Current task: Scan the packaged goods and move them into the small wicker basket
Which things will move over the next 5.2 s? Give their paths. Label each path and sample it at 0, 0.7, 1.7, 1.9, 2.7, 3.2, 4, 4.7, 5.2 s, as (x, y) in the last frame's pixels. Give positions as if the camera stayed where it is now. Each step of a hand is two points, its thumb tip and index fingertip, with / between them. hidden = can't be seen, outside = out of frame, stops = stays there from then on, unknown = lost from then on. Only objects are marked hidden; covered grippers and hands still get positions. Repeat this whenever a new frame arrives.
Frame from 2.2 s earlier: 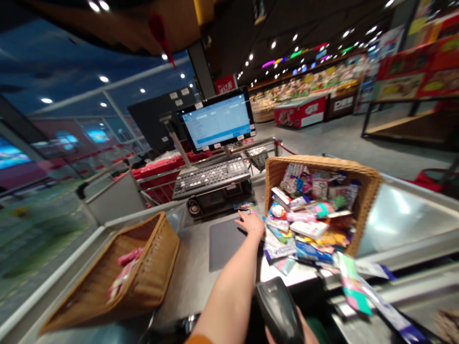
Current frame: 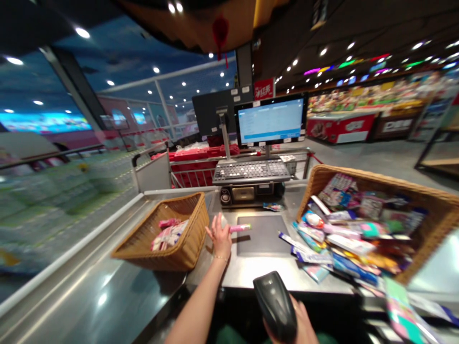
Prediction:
black handheld barcode scanner: hidden (262, 298) (264, 305) (263, 302) (249, 298) (242, 298) (232, 302) (228, 303) (228, 303)
long pink package with green tip: (232, 229) (226, 233) (226, 232) (227, 230) (215, 220) (204, 219) (189, 220) (171, 222) hidden
left hand: (228, 232)/(231, 231) (222, 236)/(225, 235) (222, 234)/(225, 233) (223, 231)/(226, 231) (211, 222)/(215, 220) (199, 223)/(204, 220) (183, 224)/(188, 220) (170, 226)/(169, 220) (171, 226)/(170, 218)

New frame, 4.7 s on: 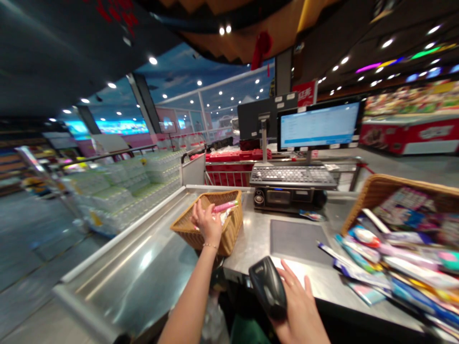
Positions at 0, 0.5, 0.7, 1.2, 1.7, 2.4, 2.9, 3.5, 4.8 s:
black handheld barcode scanner: (268, 287) (268, 287) (268, 288) (271, 288) (277, 289) (291, 292) (303, 294) (319, 300) (352, 311)
left hand: (216, 211)/(215, 207) (217, 212)/(217, 205) (219, 212)/(219, 205) (227, 212)/(227, 204) (237, 214)/(239, 206) (262, 222)/(266, 214) (276, 224)/(280, 216) (296, 230)/(301, 222) (333, 252)/(337, 245)
right hand: (279, 306)/(265, 275) (278, 308)/(266, 275) (279, 307)/(267, 276) (281, 309)/(268, 276) (285, 306)/(276, 275) (300, 311)/(291, 280) (308, 312)/(302, 282) (324, 315)/(320, 287) (355, 323)/(356, 299)

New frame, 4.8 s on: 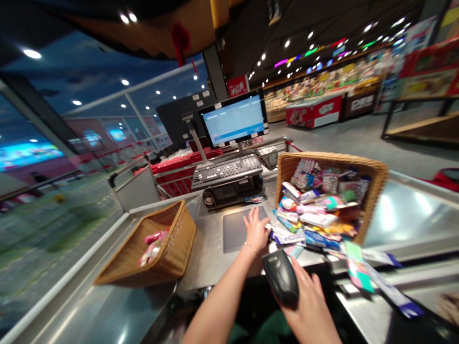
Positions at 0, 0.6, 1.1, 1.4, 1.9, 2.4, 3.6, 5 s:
black handheld barcode scanner: (280, 277) (284, 278) (281, 278) (280, 280) (274, 283) (268, 284) (255, 293) (240, 298)
slim white and purple toothbrush pack: (281, 232) (281, 232) (281, 236) (278, 237) (266, 233) (255, 230) (238, 227) (227, 223)
left hand: (268, 229)/(271, 222) (267, 228)/(269, 226) (267, 235)/(267, 231) (266, 240)/(264, 234) (253, 237)/(251, 236) (243, 235)/(242, 235) (225, 235)/(224, 235) (213, 233)/(213, 234)
right hand: (282, 287)/(283, 265) (287, 288)/(287, 266) (284, 289)/(283, 266) (282, 291)/(280, 267) (276, 293)/(274, 269) (270, 295)/(268, 271) (256, 305)/(252, 279) (240, 311)/(236, 283)

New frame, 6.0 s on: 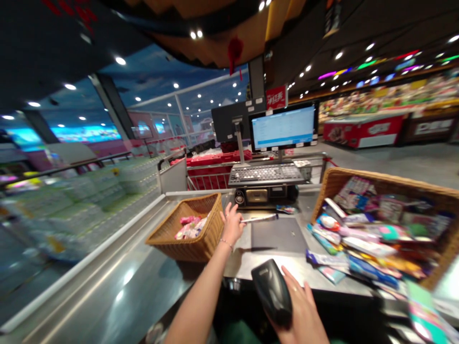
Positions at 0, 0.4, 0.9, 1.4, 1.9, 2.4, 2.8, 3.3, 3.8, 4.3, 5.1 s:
black handheld barcode scanner: (272, 292) (269, 291) (263, 291) (260, 292) (255, 293) (251, 294) (249, 295) (251, 295) (255, 295) (259, 294) (267, 294)
slim white and purple toothbrush pack: (258, 218) (256, 216) (251, 213) (244, 212) (237, 212) (229, 211) (207, 214) hidden hidden hidden hidden
left hand: (243, 223)/(244, 224) (240, 221)/(241, 222) (234, 219)/(236, 220) (229, 219)/(230, 221) (221, 219)/(223, 220) (214, 219)/(216, 220) (202, 218)/(201, 216) (207, 218)/(203, 210) (217, 219)/(214, 209) (226, 220)/(223, 211) (238, 223)/(237, 214)
right hand: (273, 306)/(269, 278) (269, 306)/(266, 276) (265, 307)/(262, 277) (262, 307)/(259, 276) (259, 310)/(254, 277) (255, 312)/(249, 279) (252, 311)/(248, 280) (253, 310)/(248, 279) (257, 311)/(252, 279) (261, 310)/(256, 280) (269, 308)/(266, 279)

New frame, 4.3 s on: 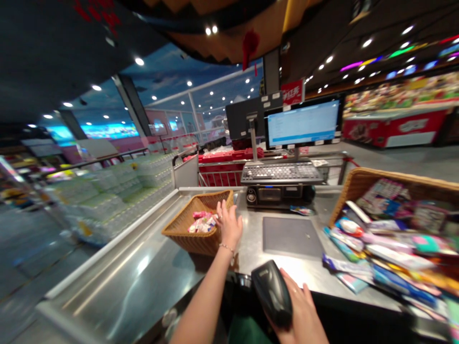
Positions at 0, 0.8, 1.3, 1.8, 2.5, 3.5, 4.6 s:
black handheld barcode scanner: (273, 293) (281, 294) (288, 296) (300, 300) (321, 302) (347, 307) (342, 306)
left hand: (238, 217)/(236, 208) (251, 221)/(250, 212) (257, 223)/(257, 214) (271, 227)/(269, 217) (298, 235)/(297, 224) (331, 260)/(334, 251) (332, 264)/(333, 263)
right hand: (274, 310)/(269, 279) (283, 308)/(279, 279) (288, 308)/(287, 279) (301, 312)/(300, 283) (320, 313)/(321, 287) (341, 313)/(342, 291) (338, 311)/(338, 294)

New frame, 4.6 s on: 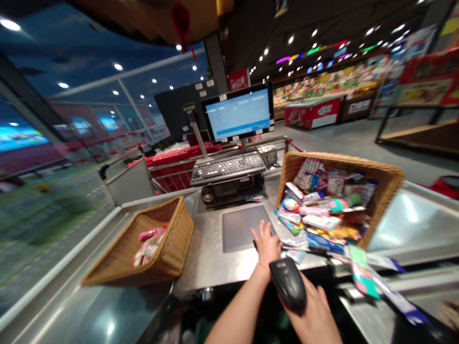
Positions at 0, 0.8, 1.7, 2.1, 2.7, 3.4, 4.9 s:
black handheld barcode scanner: (288, 285) (273, 286) (260, 290) (257, 292) (260, 294) (255, 298) (257, 308)
flat white and purple toothbrush pack: (290, 244) (250, 231) (246, 231) (247, 232) (254, 229) (234, 237) (220, 229)
left hand: (280, 244)/(281, 243) (238, 241)/(236, 234) (229, 240)/(233, 238) (238, 235)/(235, 229) (245, 237)/(244, 230) (225, 246)/(225, 242) (211, 236)/(210, 235)
right hand: (285, 293)/(285, 272) (268, 295)/(270, 274) (257, 300)/(257, 276) (255, 301)/(255, 277) (259, 306)/(257, 281) (253, 309)/(252, 283) (258, 322)/(255, 291)

